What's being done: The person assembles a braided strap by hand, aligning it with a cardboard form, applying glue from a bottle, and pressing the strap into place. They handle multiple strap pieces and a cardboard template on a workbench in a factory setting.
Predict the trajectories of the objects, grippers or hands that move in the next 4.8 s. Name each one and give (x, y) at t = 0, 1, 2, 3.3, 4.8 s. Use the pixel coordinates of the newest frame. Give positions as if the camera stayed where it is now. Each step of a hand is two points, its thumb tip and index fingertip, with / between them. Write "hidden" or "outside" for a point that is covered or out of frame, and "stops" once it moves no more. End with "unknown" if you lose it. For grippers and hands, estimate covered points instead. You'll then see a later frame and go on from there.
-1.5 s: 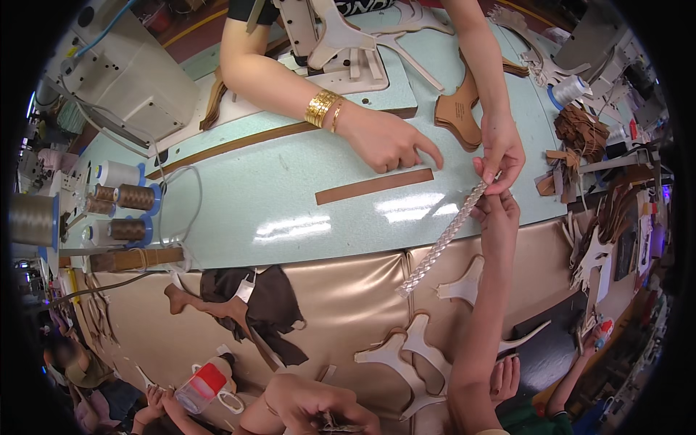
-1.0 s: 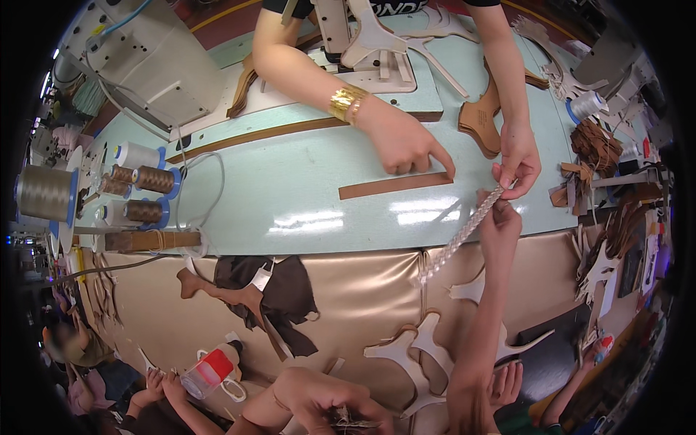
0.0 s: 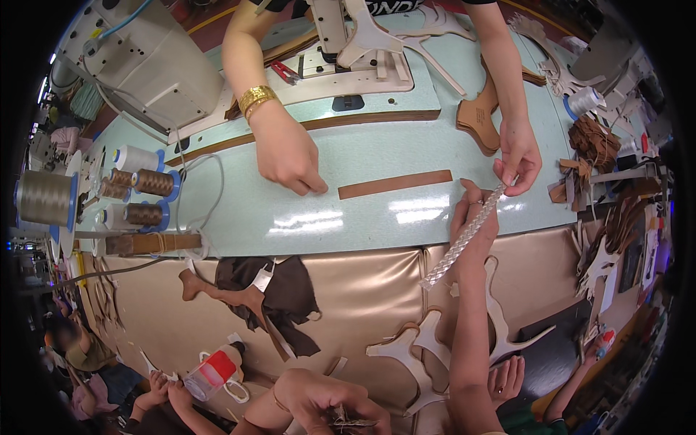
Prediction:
bundle of braided straps: (346, 420) (349, 426) outside outside outside
right hand: (465, 203)/(465, 182) (489, 210)/(496, 196) (481, 220)/(491, 207) (448, 194)/(463, 177) (452, 193)/(461, 180)

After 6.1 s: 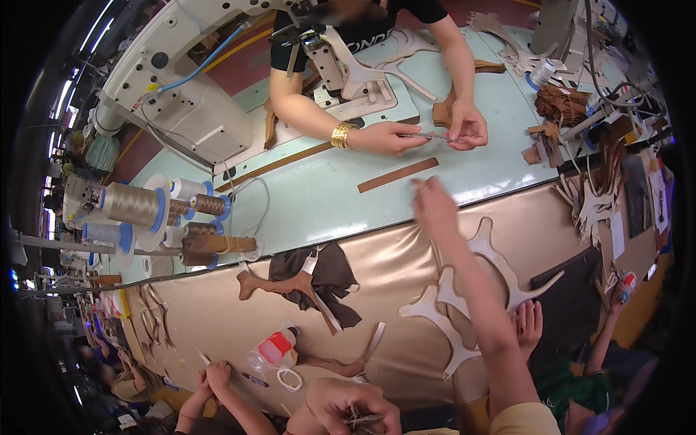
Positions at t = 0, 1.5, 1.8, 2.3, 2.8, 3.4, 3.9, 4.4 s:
single braided strap: (432, 136) (432, 136) (432, 136) (428, 187) (425, 199) (449, 202) (405, 202) (408, 200)
bundle of braided straps: (361, 418) (371, 425) (378, 423) (377, 426) (381, 428) (382, 428) outside (386, 428)
right hand: (418, 197)/(412, 179) (459, 172)/(447, 163) (456, 177)/(450, 172) (426, 200)/(422, 184) (423, 201)/(424, 195) (450, 179)/(438, 180) (418, 181)/(417, 188) (427, 181)/(417, 191)

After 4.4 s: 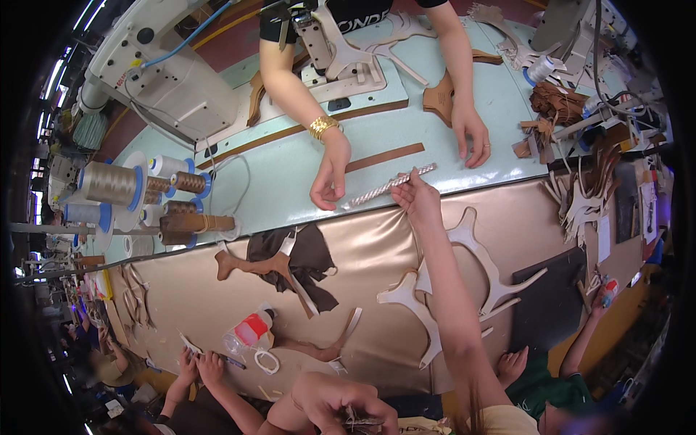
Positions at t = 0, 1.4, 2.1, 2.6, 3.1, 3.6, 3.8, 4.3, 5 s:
single braided strap: (390, 185) (423, 173) stops
bundle of braided straps: (359, 420) (380, 384) (386, 388) (351, 244) (357, 179) (370, 143) (372, 141) (331, 280) (375, 361)
left hand: outside (356, 415)/(410, 414) (366, 415)/(418, 414) (368, 218)/(365, 219) (382, 136)/(371, 154) (386, 89)/(376, 110) (387, 89)/(384, 108) (320, 226)/(347, 224) (388, 333)/(401, 325)
right hand: (412, 166)/(401, 176) (412, 171)/(427, 150) (410, 172)/(424, 153) (413, 174)/(425, 151) (415, 173)/(425, 153) (413, 175)/(425, 153) (413, 173)/(424, 154) (410, 169)/(423, 153) (430, 173)/(436, 160)

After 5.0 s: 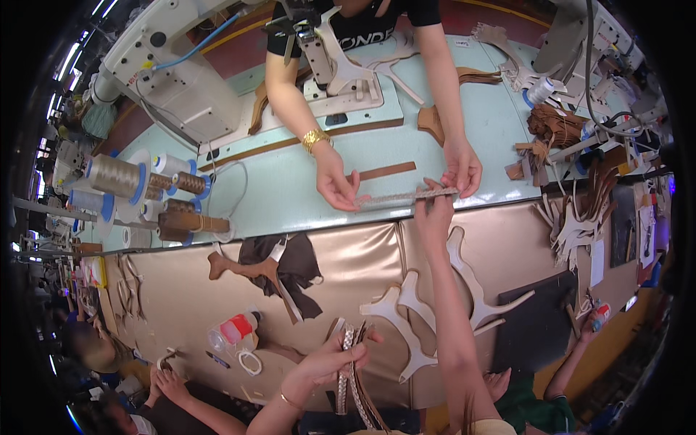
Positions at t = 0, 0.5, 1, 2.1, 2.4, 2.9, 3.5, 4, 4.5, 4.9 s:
single braided strap: (408, 197) (408, 197) (421, 211) (421, 234) (425, 267) (431, 352) outside outside outside hidden
flat brown strip: (378, 172) (378, 172) (378, 172) (378, 172) (360, 179) (401, 416) outside outside hidden hidden
bundle of braided straps: (351, 370) (350, 374) (352, 372) (342, 382) (328, 383) (320, 431) outside outside outside (604, 402)
left hand: (365, 343)/(380, 337) (364, 346)/(381, 340) (366, 343)/(381, 338) (351, 354)/(371, 346) (326, 363)/(349, 354) outside/(342, 419) outside outside outside (616, 403)/(612, 399)
right hand: (421, 191)/(428, 179) (455, 198)/(443, 187) (461, 189)/(449, 190) (409, 162)/(426, 163) (407, 164)/(418, 165) (405, 232)/(421, 215) outside outside outside outside

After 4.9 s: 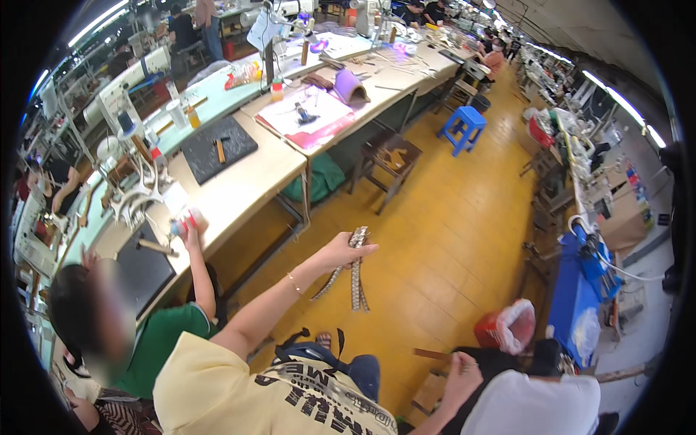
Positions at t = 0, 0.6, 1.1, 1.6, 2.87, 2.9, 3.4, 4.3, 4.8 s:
single braided strap: (375, 346) (402, 146) (405, 78) (385, 71) (373, 84) (374, 84) (374, 88) (380, 91) (383, 93)
flat brown strip: (434, 355) (413, 161) (391, 78) (377, 74) (371, 88) (371, 88) (367, 89) (370, 94) (371, 96)
bundle of braided straps: (352, 269) (337, 154) (325, 134) (322, 121) stops
left hand: (375, 246)/(368, 251) (346, 139)/(332, 140) (332, 124)/(321, 125) (326, 112)/(315, 109) (351, 141)/(347, 148) (351, 141)/(346, 148) (356, 139)/(351, 145) (393, 65)/(388, 61) (410, 72)/(416, 69)
right hand: (456, 356)/(457, 356) (454, 131)/(454, 132) (397, 81)/(396, 81) (381, 76)/(380, 77) (370, 91)/(368, 92) stops

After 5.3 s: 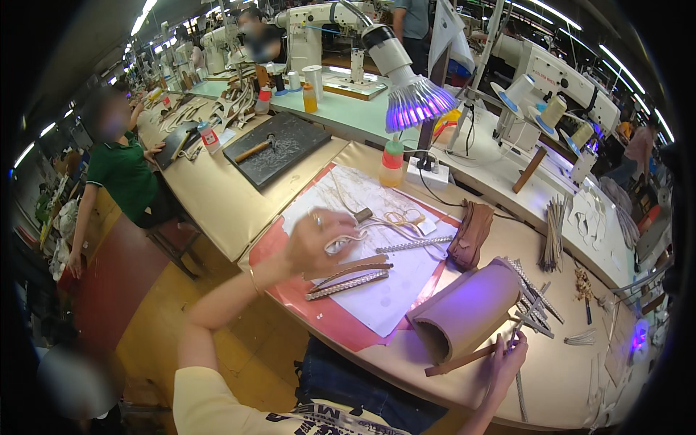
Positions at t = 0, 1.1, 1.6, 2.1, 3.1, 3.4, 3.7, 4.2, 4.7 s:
glue bottle with green cap and red band: (391, 162) (386, 154) (397, 155) (400, 153) (394, 168) (393, 164) (397, 163) (402, 162) (367, 157)
amber bottle with orange cap: (310, 98) (315, 100) (326, 100) (334, 121) (349, 139) (319, 103) (315, 108) (317, 97) (317, 97)
left hand: (350, 242)/(350, 236) (326, 108)/(309, 99) (335, 108)/(332, 105) (347, 137)/(346, 132) (360, 159)/(358, 147) (331, 115)/(323, 107) (325, 118)/(315, 111) (339, 139)/(337, 120) (375, 192)/(362, 166)
right hand: (503, 340)/(513, 338) (392, 175)/(422, 164) (409, 167)/(425, 180) (396, 174)/(416, 171) (395, 193)/(412, 186) (391, 190)/(409, 185) (385, 188)/(409, 184) (399, 178)/(418, 182) (373, 173)/(383, 164)

